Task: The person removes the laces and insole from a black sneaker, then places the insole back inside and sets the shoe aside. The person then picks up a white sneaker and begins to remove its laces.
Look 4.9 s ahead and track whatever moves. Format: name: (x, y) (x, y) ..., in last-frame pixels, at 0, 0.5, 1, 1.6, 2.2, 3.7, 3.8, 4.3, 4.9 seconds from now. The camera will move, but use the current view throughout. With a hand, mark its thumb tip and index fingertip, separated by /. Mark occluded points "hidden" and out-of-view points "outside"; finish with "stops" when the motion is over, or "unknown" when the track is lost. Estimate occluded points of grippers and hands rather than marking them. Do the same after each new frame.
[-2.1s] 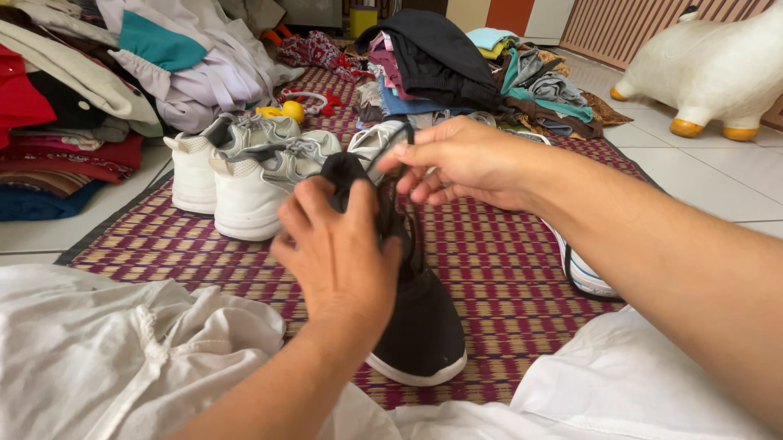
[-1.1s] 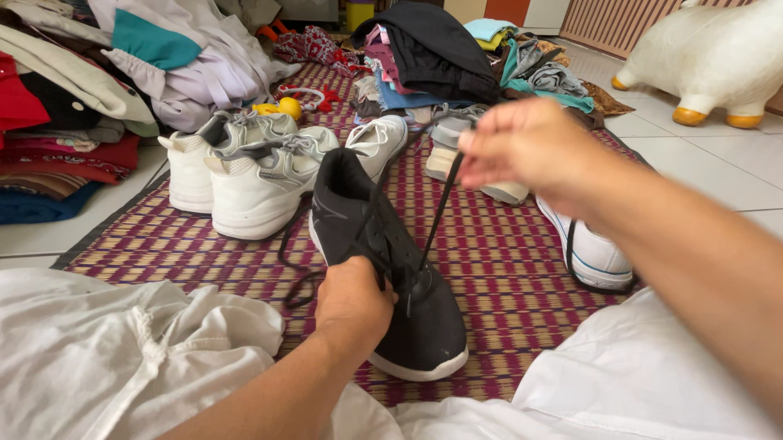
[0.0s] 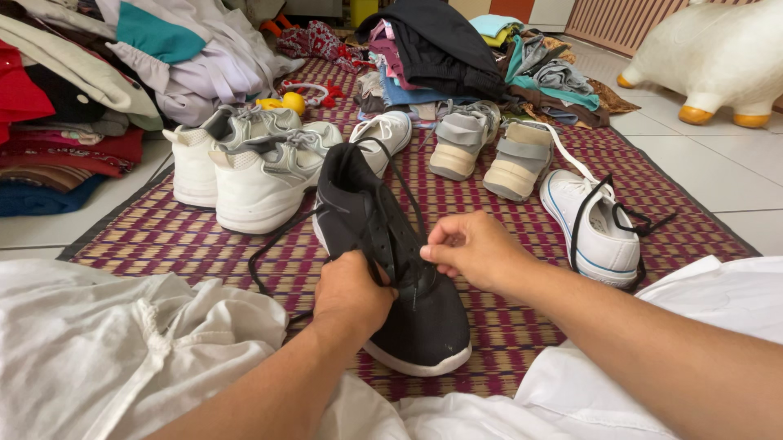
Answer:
black sneaker with white sole: (391, 262) (400, 258) (383, 264) (378, 260) (388, 265) (394, 264) (393, 262) (389, 269) (405, 247)
black shoelace: (418, 232) (274, 249) (354, 246) (290, 218) (331, 223) (463, 216) stops
left hand: (394, 294)/(381, 283) (391, 284)/(374, 278) (369, 204)/(363, 214) (334, 124)/(320, 128) (356, 163)/(350, 170) (356, 207)/(345, 179) (361, 229)/(357, 199) (408, 190)/(375, 179) (389, 170)/(389, 180)
right hand: (424, 255)/(431, 258) (445, 225)/(467, 207) (397, 315)/(442, 256) (399, 314)/(443, 252) (403, 272)/(446, 197) (426, 222)/(432, 247) (424, 223)/(429, 246) (413, 241)/(419, 239) (431, 288)/(441, 235)

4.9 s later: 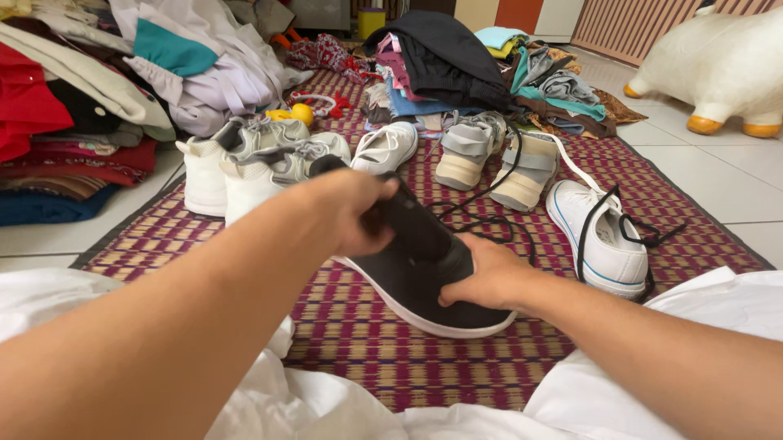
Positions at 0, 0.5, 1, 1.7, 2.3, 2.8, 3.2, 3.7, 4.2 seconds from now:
black sneaker with white sole: (410, 259) (416, 259) (412, 255) (403, 253) (405, 269) (398, 272) stops
left hand: (394, 183)/(394, 192) (379, 202)/(398, 212) (377, 196)/(405, 209) (379, 198)/(399, 212) (355, 197)/(367, 203) (348, 215)/(354, 229) stops
right hand: (437, 300)/(447, 246) (419, 190)/(428, 151) (431, 209)/(434, 181) (414, 265)/(444, 223) (477, 249)/(478, 280) (442, 267)/(454, 269) (445, 281)/(458, 277) (444, 267)/(455, 276) (457, 290)/(460, 286)

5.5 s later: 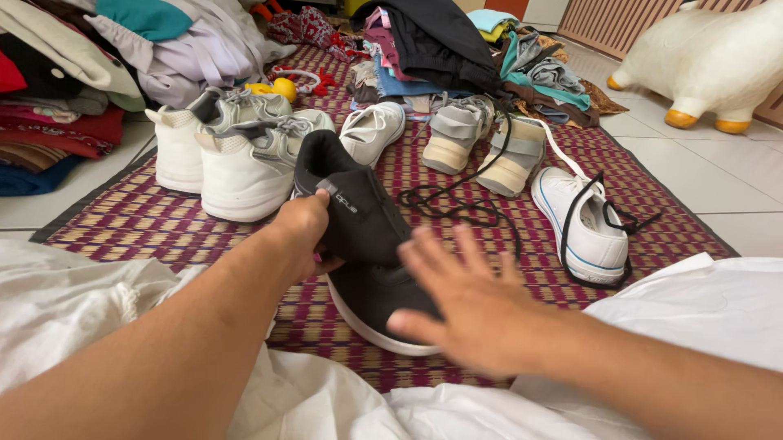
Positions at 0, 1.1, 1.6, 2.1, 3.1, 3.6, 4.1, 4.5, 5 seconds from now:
black sneaker with white sole: (373, 244) (398, 221) (383, 236) (390, 262) (398, 269) (401, 283) (407, 269) (408, 268) (403, 271)
left hand: (326, 189)/(333, 204) (473, 152)/(446, 157) (364, 222)/(370, 190) (363, 214)/(376, 196) (347, 224)/(372, 186) (384, 250)/(382, 205) (366, 273)/(349, 240) (392, 258)/(375, 233) (376, 268)/(360, 246)
right hand: (394, 319)/(411, 243) (422, 177)/(430, 176) (451, 172)/(444, 193) (392, 200)/(411, 204) (430, 239)/(440, 211) (422, 252)/(399, 190) (441, 236)/(417, 185) (440, 234)/(415, 181) (441, 240)/(422, 194)

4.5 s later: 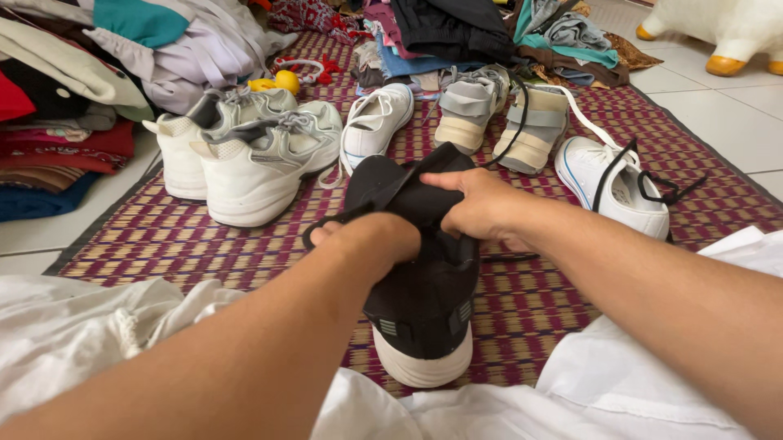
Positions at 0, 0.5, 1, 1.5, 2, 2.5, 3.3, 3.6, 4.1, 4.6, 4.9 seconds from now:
black sneaker with white sole: (418, 271) (413, 275) (418, 279) (415, 278) (415, 281) (412, 292) (390, 298) (393, 300) (402, 293) (355, 276) (354, 256)
black insole: hidden hidden (418, 260) (415, 254) (414, 216) (369, 200) outside (401, 112) (450, 172) (478, 208) (493, 144)
left hand: (402, 259)/(383, 233) (386, 271)/(368, 248) (422, 259)/(402, 251) (400, 252)/(383, 253) (386, 200)/(402, 217) (324, 172)/(344, 199) outside/(211, 38) (355, 114)/(350, 138) (330, 219)/(309, 196) (380, 200)/(318, 191) (350, 234)/(354, 189)
right hand: (449, 232)/(418, 177) (451, 239)/(427, 190) (452, 236)/(428, 183) (449, 249)/(428, 183) (447, 248)/(437, 172) (441, 245)/(422, 170) (418, 236)/(401, 179) (441, 136)/(407, 148) (507, 213)/(490, 161) (499, 246)/(469, 198) (491, 180)/(481, 191)

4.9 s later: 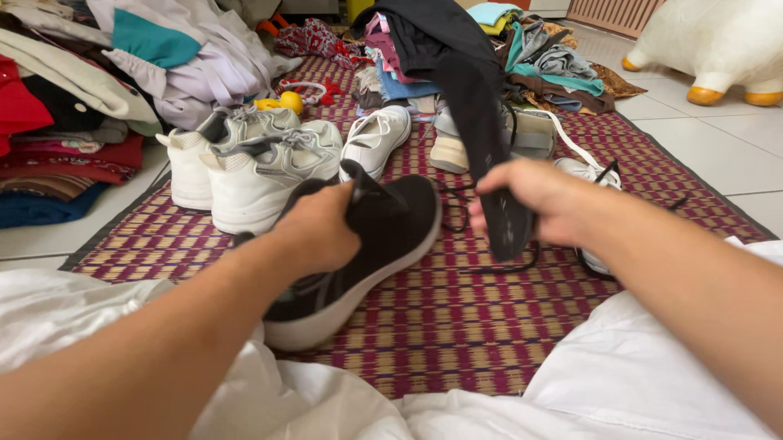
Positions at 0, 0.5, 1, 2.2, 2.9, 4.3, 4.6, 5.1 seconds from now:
black sneaker with white sole: (355, 257) (355, 249) (357, 253) (339, 252) (349, 265) (343, 282) (364, 277) (384, 290)
black insole: (485, 156) (534, 185) (553, 99) (487, 264) stops
left hand: (352, 236)/(357, 196) (341, 187)/(322, 208) (330, 185)/(317, 210) (335, 204)/(342, 228) (332, 207)/(324, 213) (314, 197)/(308, 210) (333, 196)/(307, 222) (351, 200)/(342, 194)
right hand: (483, 190)/(475, 200) (524, 188)/(507, 215) (535, 130)/(531, 146) (408, 220)/(398, 183) (374, 279)/(385, 256) (418, 260)/(418, 240) (421, 237)/(426, 232) (408, 252)/(434, 270)

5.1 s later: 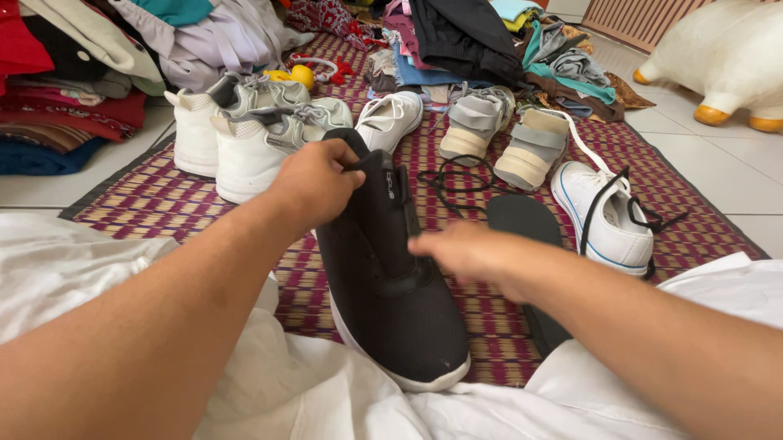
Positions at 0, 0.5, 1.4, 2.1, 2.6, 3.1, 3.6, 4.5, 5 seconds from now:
black sneaker with white sole: (389, 271) (376, 264) (407, 268) (409, 265) (412, 260) (414, 262) (417, 262) stops
left hand: (363, 178)/(353, 172) (345, 192)/(348, 175) (345, 194)/(365, 198) (351, 191)/(360, 197) (353, 190)/(363, 201) (358, 190)/(367, 203) (361, 192)/(368, 202) stops
right hand: (415, 236)/(437, 258) (393, 248)/(428, 251) (387, 220)/(379, 191) (393, 201)/(386, 163) (398, 180)/(408, 185) (391, 188)/(410, 184) (398, 197)/(410, 188) (379, 163)/(407, 172) (388, 177)/(406, 170)

